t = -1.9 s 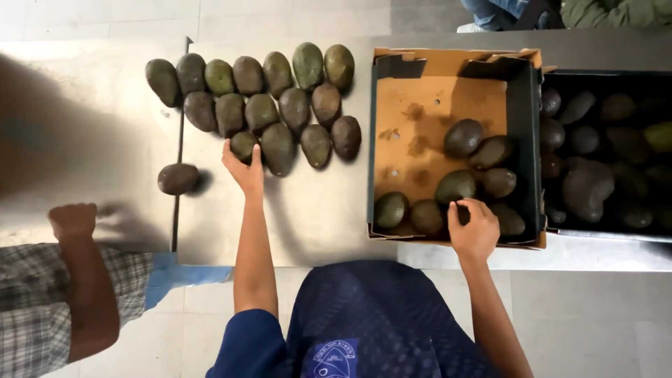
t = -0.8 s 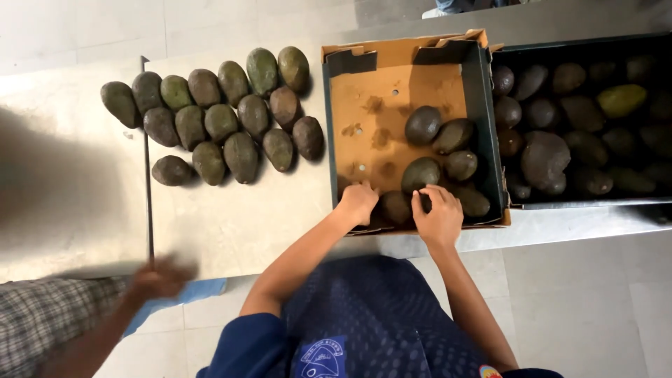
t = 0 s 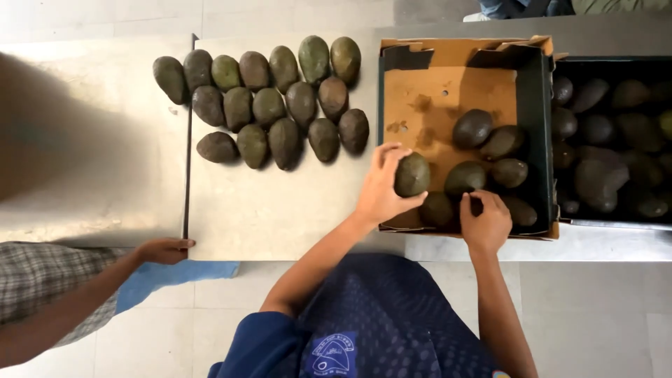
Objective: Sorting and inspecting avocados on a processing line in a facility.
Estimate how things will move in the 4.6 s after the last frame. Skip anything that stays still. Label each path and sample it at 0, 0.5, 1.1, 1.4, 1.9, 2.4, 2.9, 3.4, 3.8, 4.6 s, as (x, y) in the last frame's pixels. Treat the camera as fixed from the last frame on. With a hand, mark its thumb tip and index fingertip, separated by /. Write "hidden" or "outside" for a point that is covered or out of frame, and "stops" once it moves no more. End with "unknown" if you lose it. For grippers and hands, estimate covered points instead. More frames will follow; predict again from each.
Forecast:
green avocado: (412, 174) (318, 177) (313, 167) (310, 169) (310, 169) (310, 169) (309, 168) (308, 172) (264, 178) (193, 131)
dark brown avocado: (217, 147) (217, 147) (217, 147) (220, 143) (220, 141) (223, 135) (213, 144) stops
left hand: (423, 196)/(409, 154) (330, 187)/(306, 160) (316, 171)/(289, 147) (220, 159)/(203, 131) (240, 149)/(209, 137) (239, 141)/(208, 128) (320, 174)/(296, 155) (321, 179)/(293, 158) (279, 181)/(244, 169) (210, 136)/(173, 126)

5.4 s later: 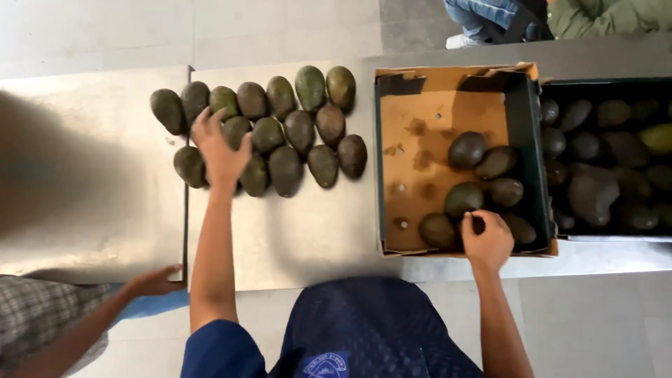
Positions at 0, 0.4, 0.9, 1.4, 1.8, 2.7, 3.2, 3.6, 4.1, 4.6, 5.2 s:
round blackish avocado: (466, 150) (466, 150) (453, 146) (440, 146) (373, 159) (148, 159) (169, 146) (159, 155) stops
dark green avocado: (463, 200) (463, 200) (463, 200) (463, 200) (463, 200) (463, 200) (463, 200) (463, 200) (463, 200) (456, 187) (442, 180)
left hand: (250, 136)/(224, 113) (431, 160)/(430, 132) (454, 165)/(451, 128) (423, 147)/(434, 131) (349, 166)/(373, 137) (159, 148)/(135, 145) (185, 145)/(155, 137) (182, 149)/(136, 146) (304, 131)/(290, 106) (460, 205)/(443, 177) (452, 184)/(426, 169)
right hand: (469, 213)/(476, 214) (457, 213)/(463, 214) (448, 219)/(454, 218) (450, 220)/(456, 220) (448, 220)/(455, 221) (476, 223)/(479, 223) (473, 224)/(477, 224) (465, 215)/(470, 214) (460, 205)/(466, 205) (462, 211)/(469, 230) (459, 214)/(466, 231)

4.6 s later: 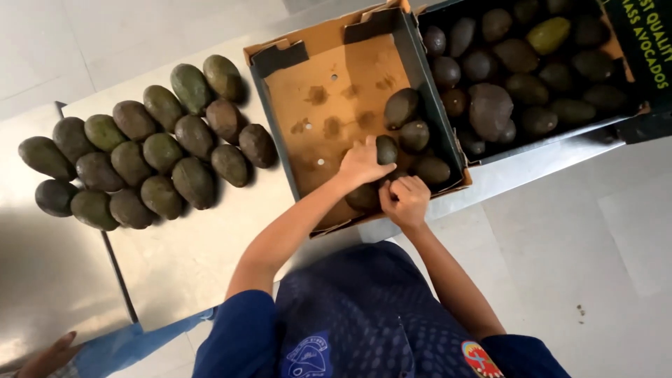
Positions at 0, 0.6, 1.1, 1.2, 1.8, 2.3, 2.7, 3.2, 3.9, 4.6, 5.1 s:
dark green avocado: (383, 151) (359, 150) (280, 174) (255, 182) (69, 254) (70, 227) (76, 227) (72, 234) stops
dark brownish avocado: (401, 108) (401, 108) (401, 108) (401, 108) (401, 108) (401, 108) (401, 108) (401, 108) (397, 109) (376, 116) (321, 154)
left hand: (393, 167)/(372, 142) (374, 152)/(349, 141) (295, 175)/(273, 154) (269, 179)/(246, 159) (60, 259)/(64, 241) (98, 220)/(51, 225) (101, 224)/(54, 225) (141, 198)/(99, 196) (386, 132)/(402, 96) (386, 143)/(371, 96) (312, 146)/(315, 125)
right hand: (386, 179)/(396, 197) (384, 182)/(393, 199) (385, 181)/(391, 197) (389, 181)/(395, 197) (406, 185)/(410, 197) (415, 185)/(417, 198) (407, 180)/(412, 196) (389, 174)/(397, 193) (385, 178)/(394, 197) stops

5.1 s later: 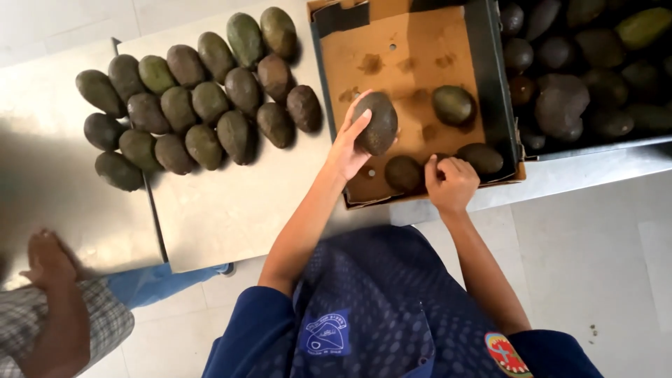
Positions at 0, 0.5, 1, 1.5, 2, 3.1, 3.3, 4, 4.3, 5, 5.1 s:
dark brownish avocado: (375, 123) (323, 148) (228, 173) (86, 202) (43, 123) (77, 103) (66, 112) stops
dark green avocado: (454, 105) (454, 105) (454, 105) (454, 105) (454, 105) (454, 105) (454, 105) (454, 105) (448, 92) (402, 104) (385, 108)
left hand: (367, 113)/(371, 92) (302, 139)/(326, 110) (210, 162)/(236, 143) (70, 203)/(87, 181) (68, 117)/(33, 119) (99, 112)/(62, 91) (106, 109)/(67, 80) (423, 117)/(438, 79) (435, 113)/(463, 83) (406, 108)/(397, 87) (389, 114)/(381, 87)
right hand: (433, 156)/(440, 176) (430, 159)/(437, 178) (449, 164)/(451, 179) (469, 172)/(471, 190) (475, 179)/(472, 192) (480, 193)/(480, 204) (464, 188)/(464, 201) (433, 155)/(438, 175) (427, 160)/(434, 181) (417, 164)/(424, 184) (417, 165)/(423, 185)

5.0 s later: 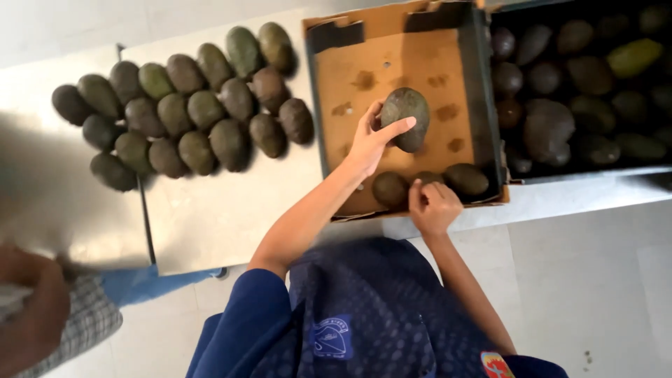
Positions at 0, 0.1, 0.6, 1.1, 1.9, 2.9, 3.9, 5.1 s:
dark green avocado: (404, 120) (388, 122) (259, 172) (154, 194) (157, 177) (152, 192) stops
brown-green avocado: (391, 189) (391, 189) (391, 189) (391, 189) (391, 189) (391, 191) (337, 165) (187, 186)
purplish brown avocado: (427, 184) (427, 184) (427, 184) (427, 184) (427, 184) (427, 184) (359, 146) (357, 132)
left hand: (408, 124)/(401, 101) (391, 129)/(385, 101) (235, 170)/(268, 146) (177, 186)/(142, 190) (178, 175)/(136, 173) (379, 191)/(400, 177) (336, 176)/(336, 153) (208, 190)/(170, 180)
right hand: (418, 180)/(424, 201) (417, 181)/(422, 202) (423, 185)/(426, 202) (435, 182)/(436, 206) (432, 179)/(434, 199) (432, 181)/(427, 199) (428, 176)/(427, 198) (436, 175)/(436, 200)

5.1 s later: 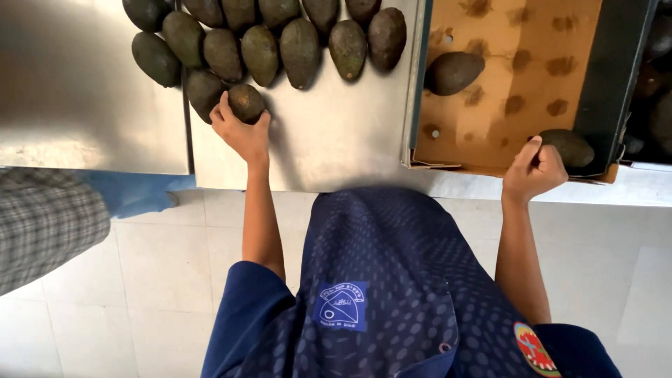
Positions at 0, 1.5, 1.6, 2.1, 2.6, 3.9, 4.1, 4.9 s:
purplish brown avocado: (455, 72) (468, 81) (485, 86) (449, 95) (315, 118) (287, 103) stops
left hand: (265, 113)/(226, 92) (458, 107)/(469, 66) (475, 113)/(479, 65) (426, 116)/(432, 75) (338, 127)/(307, 106) (343, 106)/(312, 77) (421, 110)/(419, 85) (521, 147)/(558, 116)
right hand: (541, 138)/(531, 166) (524, 144)/(524, 170) (522, 145)/(522, 171) (520, 147)/(520, 171) (524, 148)/(522, 174) (525, 144)/(522, 170) (522, 147)/(526, 173) (526, 162)/(539, 161)

